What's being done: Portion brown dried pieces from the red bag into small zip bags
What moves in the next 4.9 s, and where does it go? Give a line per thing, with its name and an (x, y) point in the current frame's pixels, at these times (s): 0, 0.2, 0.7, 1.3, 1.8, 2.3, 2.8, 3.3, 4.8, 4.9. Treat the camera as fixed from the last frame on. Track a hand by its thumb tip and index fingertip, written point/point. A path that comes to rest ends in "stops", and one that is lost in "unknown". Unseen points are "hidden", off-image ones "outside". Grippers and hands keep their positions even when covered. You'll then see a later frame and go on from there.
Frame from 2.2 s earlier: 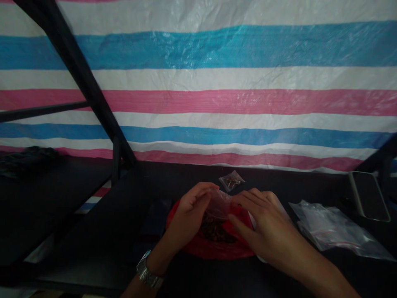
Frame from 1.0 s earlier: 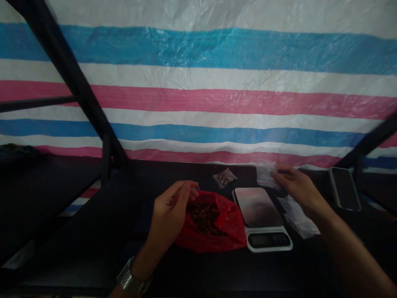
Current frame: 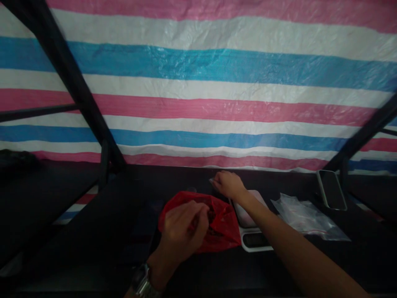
small clear zip bag: (213, 182) (211, 181) (202, 185) (201, 199) (201, 202) (198, 201) (192, 208) (194, 205) (197, 205) (198, 208)
left hand: (203, 208)/(209, 213) (216, 225)/(222, 230) (210, 202)/(213, 200) (202, 195)/(200, 203) (194, 209)/(197, 215) (179, 224)/(188, 219) (173, 229)/(184, 233) (183, 222)/(191, 213) (187, 206)/(196, 198) (190, 207)/(199, 200)
right hand: (216, 180)/(218, 180) (209, 184)/(212, 177) (214, 177)/(212, 184) (213, 196)/(213, 205) (203, 192)/(210, 183) (198, 205)/(205, 184) (196, 208)/(202, 187) (197, 209)/(201, 185) (207, 196)/(206, 192) (203, 198)/(202, 190)

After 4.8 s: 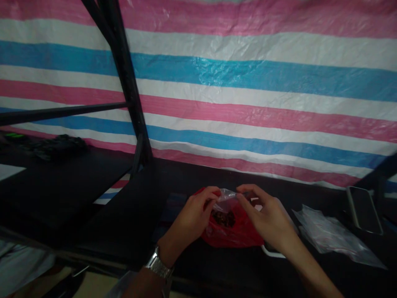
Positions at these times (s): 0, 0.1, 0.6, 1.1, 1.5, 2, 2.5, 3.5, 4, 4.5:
red plastic bag of brown dried pieces: (226, 223) (226, 223) (226, 223) (227, 219) (223, 220) (228, 221) (227, 218) (230, 217) (227, 221) (225, 220)
small clear zip bag: (226, 200) (226, 203) (235, 192) (258, 180) (261, 186) stops
left hand: (214, 201)/(223, 195) (217, 202)/(226, 197) (224, 193)/(230, 186) (204, 189)/(209, 189) (200, 216)/(206, 199) (192, 213)/(209, 205) (202, 205)/(213, 200) (194, 214)/(213, 196) (192, 217)/(209, 196) (187, 223)/(206, 197)
right hand: (237, 193)/(234, 190) (233, 194)/(231, 187) (240, 186)/(236, 187) (267, 177)/(264, 181) (243, 209)/(237, 200) (256, 216)/(235, 200) (252, 221)/(232, 205) (264, 218)/(242, 199) (266, 220)/(239, 197) (256, 215)/(236, 201)

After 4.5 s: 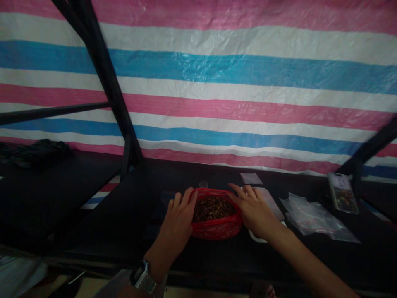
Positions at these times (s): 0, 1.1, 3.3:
left hand: (179, 220)/(197, 193) (183, 181)/(192, 182) outside/(215, 276)
right hand: (245, 206)/(227, 195) (306, 208)/(296, 205) (288, 234)/(274, 230)

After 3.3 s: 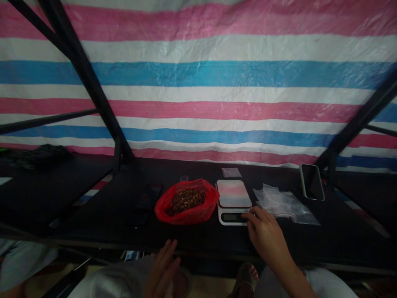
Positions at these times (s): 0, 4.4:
right hand: (251, 218)/(241, 215) (277, 193)/(273, 192)

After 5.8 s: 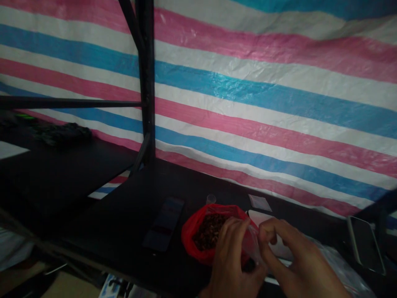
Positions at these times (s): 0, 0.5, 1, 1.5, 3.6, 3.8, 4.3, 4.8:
small clear zip bag: (251, 243) (252, 240) (260, 246) (259, 248) (195, 209) (196, 208) (218, 212) (228, 218)
small clear plastic measuring cup: (211, 199) (211, 199) (211, 199) (211, 199) (224, 228) (220, 224) (236, 215) (240, 210)
left hand: (262, 252)/(249, 222) (254, 249)/(252, 220) (257, 251)/(259, 224) (279, 269)/(262, 228) (194, 200)/(199, 212) (195, 199)/(200, 210) (223, 214)/(215, 198) (231, 224)/(231, 204)
right hand: (262, 239)/(260, 248) (259, 235)/(259, 248) (268, 250)/(251, 244) (265, 243)/(249, 236) (224, 231)/(218, 222) (219, 230)/(213, 217) (240, 212)/(238, 207) (241, 215)/(239, 196)

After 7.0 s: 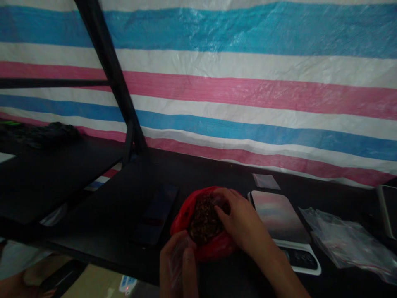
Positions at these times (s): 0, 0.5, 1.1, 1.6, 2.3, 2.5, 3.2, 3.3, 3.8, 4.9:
small clear zip bag: (178, 258) (194, 238) (209, 209) (226, 199) (218, 196) (202, 189) (200, 226) (201, 225) (206, 209) (220, 200)
small clear plastic measuring cup: (219, 203) (217, 206) (232, 199) (240, 194) (231, 186) (241, 183) (217, 204) (217, 205) (233, 194) (242, 183)
left hand: (184, 241)/(181, 235) (199, 224)/(197, 216) (219, 202)/(206, 184) (231, 204)/(224, 181) (224, 198)/(222, 180) (212, 186)/(202, 170) (215, 202)/(217, 203) (215, 202)/(217, 203) (217, 208)/(214, 198) (229, 199)/(224, 185)
right hand: (218, 206)/(210, 193) (219, 212)/(211, 199) (239, 191)/(234, 183) (244, 188)/(240, 172) (233, 190)/(227, 171) (241, 185)/(239, 168) (218, 208)/(211, 195) (216, 208)/(210, 194) (238, 184)/(239, 173) (244, 183)/(247, 165)

